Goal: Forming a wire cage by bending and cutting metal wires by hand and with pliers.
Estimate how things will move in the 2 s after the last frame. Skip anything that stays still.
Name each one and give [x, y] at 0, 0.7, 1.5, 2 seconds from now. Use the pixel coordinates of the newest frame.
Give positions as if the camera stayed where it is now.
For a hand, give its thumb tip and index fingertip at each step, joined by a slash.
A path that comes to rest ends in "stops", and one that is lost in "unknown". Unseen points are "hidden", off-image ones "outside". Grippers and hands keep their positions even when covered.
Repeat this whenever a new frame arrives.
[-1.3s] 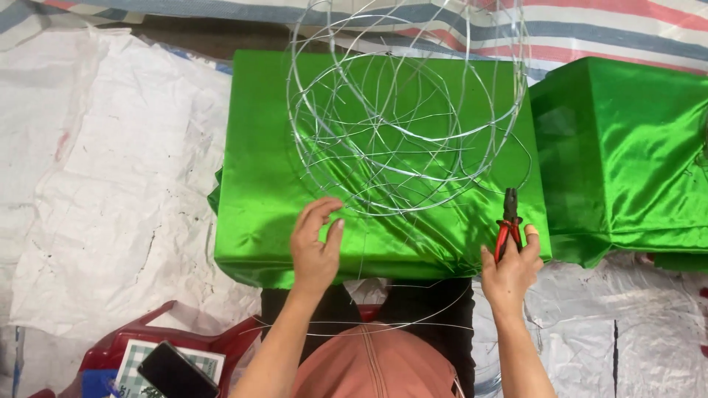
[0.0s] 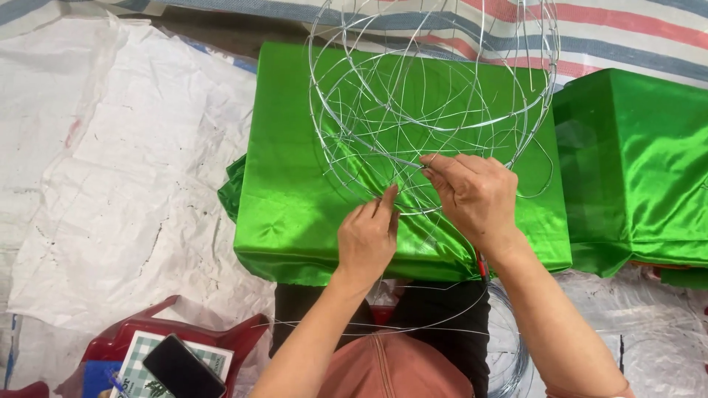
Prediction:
left hand: [395, 211]/[397, 192] [410, 191]/[406, 178] [436, 184]/[454, 178] [431, 200]/[438, 189]
right hand: [426, 167]/[425, 163] [443, 175]/[439, 172] [451, 169]/[448, 176] [458, 177]/[453, 176]

